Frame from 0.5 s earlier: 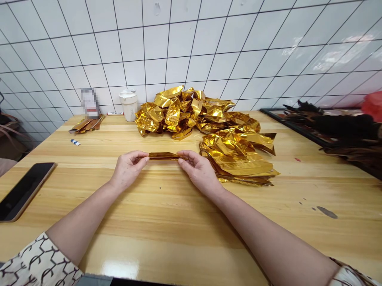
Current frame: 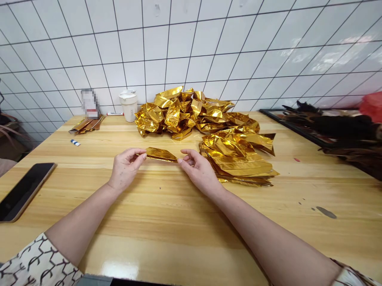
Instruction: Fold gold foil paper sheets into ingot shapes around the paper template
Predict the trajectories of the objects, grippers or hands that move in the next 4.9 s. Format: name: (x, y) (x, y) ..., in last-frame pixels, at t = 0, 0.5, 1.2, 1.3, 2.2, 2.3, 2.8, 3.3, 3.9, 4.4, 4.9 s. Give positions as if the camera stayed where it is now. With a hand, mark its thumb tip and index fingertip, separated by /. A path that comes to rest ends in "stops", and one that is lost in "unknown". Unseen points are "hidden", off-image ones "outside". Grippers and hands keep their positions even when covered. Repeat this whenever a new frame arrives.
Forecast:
folded gold foil ingot: (162, 155) (166, 155) (163, 161) (163, 161) (161, 169) stops
left hand: (147, 155)/(147, 153) (151, 158)/(150, 156) (148, 159)/(153, 156) (148, 159)/(153, 156) (151, 162)/(150, 170) (151, 162)/(150, 170) (152, 163)/(153, 170) (152, 163)/(154, 170) (153, 163)/(154, 171) (153, 159)/(152, 168) (154, 159)/(152, 168)
right hand: (176, 158)/(177, 152) (175, 161)/(177, 152) (178, 163)/(170, 157) (178, 162)/(169, 158) (174, 164)/(166, 163) (174, 164)/(167, 163) (173, 164)/(166, 163) (175, 161)/(168, 162) (173, 165)/(164, 162) stops

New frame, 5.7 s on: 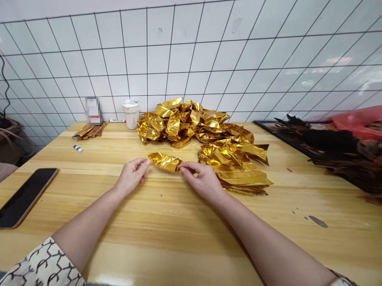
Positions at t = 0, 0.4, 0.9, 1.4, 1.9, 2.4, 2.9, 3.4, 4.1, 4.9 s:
folded gold foil ingot: (165, 162) (213, 117) hidden hidden hidden hidden hidden hidden hidden hidden
gold foil sheet with paper backing: (245, 177) (245, 177) (245, 177) (236, 177) (192, 155) (159, 168) (163, 179) (165, 179) (166, 187) (161, 175)
left hand: (154, 161)/(151, 166) (153, 161)/(149, 171) (154, 162)/(151, 172) (152, 162)/(149, 173) (156, 163)/(153, 168) (152, 163)/(150, 163) (155, 178)/(156, 166) (153, 171)/(151, 156) (151, 160)/(144, 170) (151, 166)/(145, 164)
right hand: (180, 167)/(175, 170) (211, 129)/(210, 125) (209, 158)/(211, 159) (218, 170)/(218, 179) (200, 151)/(196, 154) (179, 166)/(178, 166) (175, 170)/(173, 159) (176, 167)/(175, 167) (176, 167)/(180, 173) (181, 166)/(184, 158)

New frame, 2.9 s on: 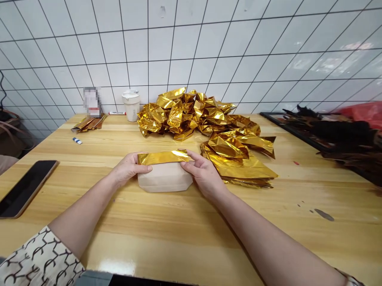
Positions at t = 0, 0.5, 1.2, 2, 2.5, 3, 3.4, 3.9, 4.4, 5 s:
gold foil sheet with paper backing: (165, 171) (167, 171) (167, 178) (161, 167) (160, 165) (162, 162) (160, 160) (167, 156) (164, 162) (171, 166)
left hand: (156, 170)/(158, 159) (154, 163)/(152, 149) (153, 152)/(145, 162) (152, 158)/(146, 156) (149, 157)/(147, 152) (148, 156)/(148, 154) (147, 154)/(140, 155) (151, 161)/(149, 152) (152, 157)/(143, 155) (159, 166)/(164, 160)
right hand: (177, 162)/(175, 151) (178, 159)/(177, 160) (178, 159)/(182, 165) (183, 158)/(186, 151) (179, 170)/(172, 156) (175, 163)/(174, 167) (179, 158)/(182, 164) (181, 155)/(189, 165) (178, 158)/(183, 162) (180, 164)/(181, 156)

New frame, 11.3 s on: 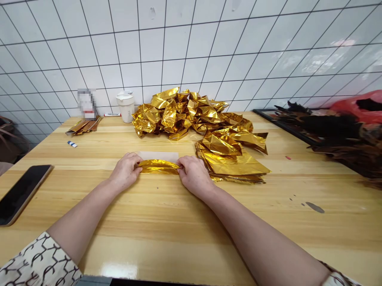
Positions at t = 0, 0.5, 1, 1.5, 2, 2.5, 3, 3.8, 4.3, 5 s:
left hand: (138, 167)/(143, 166) (140, 174)/(144, 175) (160, 183)/(163, 176) (159, 184)/(165, 174) (149, 178)/(143, 181) (161, 186)/(162, 174) (162, 187)/(166, 174) (162, 186)/(167, 174) (155, 176)/(149, 182) (139, 165)/(143, 162)
right hand: (180, 168)/(174, 169) (183, 171)/(175, 174) (180, 173)/(174, 175) (164, 184)/(157, 170) (171, 184)/(169, 177) (170, 185)/(170, 178) (164, 185)/(154, 170) (165, 185)/(157, 167) (170, 174)/(171, 175) (177, 167)/(173, 154)

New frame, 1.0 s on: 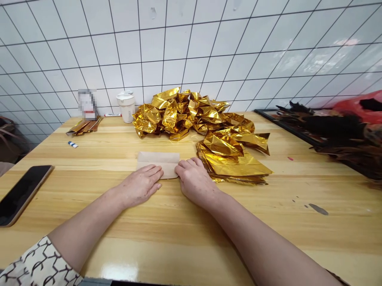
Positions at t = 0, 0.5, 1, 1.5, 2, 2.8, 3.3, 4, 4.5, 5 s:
left hand: (161, 183)/(164, 176) (160, 185)/(166, 174) (149, 179)/(144, 182) (161, 186)/(163, 175) (162, 188)/(166, 174) (163, 187)/(167, 175) (156, 177)/(150, 182) (140, 166)/(143, 163) (139, 165)/(146, 155) (155, 178)/(153, 169)
right hand: (180, 174)/(175, 176) (165, 185)/(157, 171) (171, 185)/(170, 178) (171, 185)/(171, 179) (165, 186)/(155, 170) (166, 186)/(157, 167) (171, 174)/(171, 175) (178, 168)/(174, 155) (177, 168)/(173, 149) (176, 172)/(169, 169)

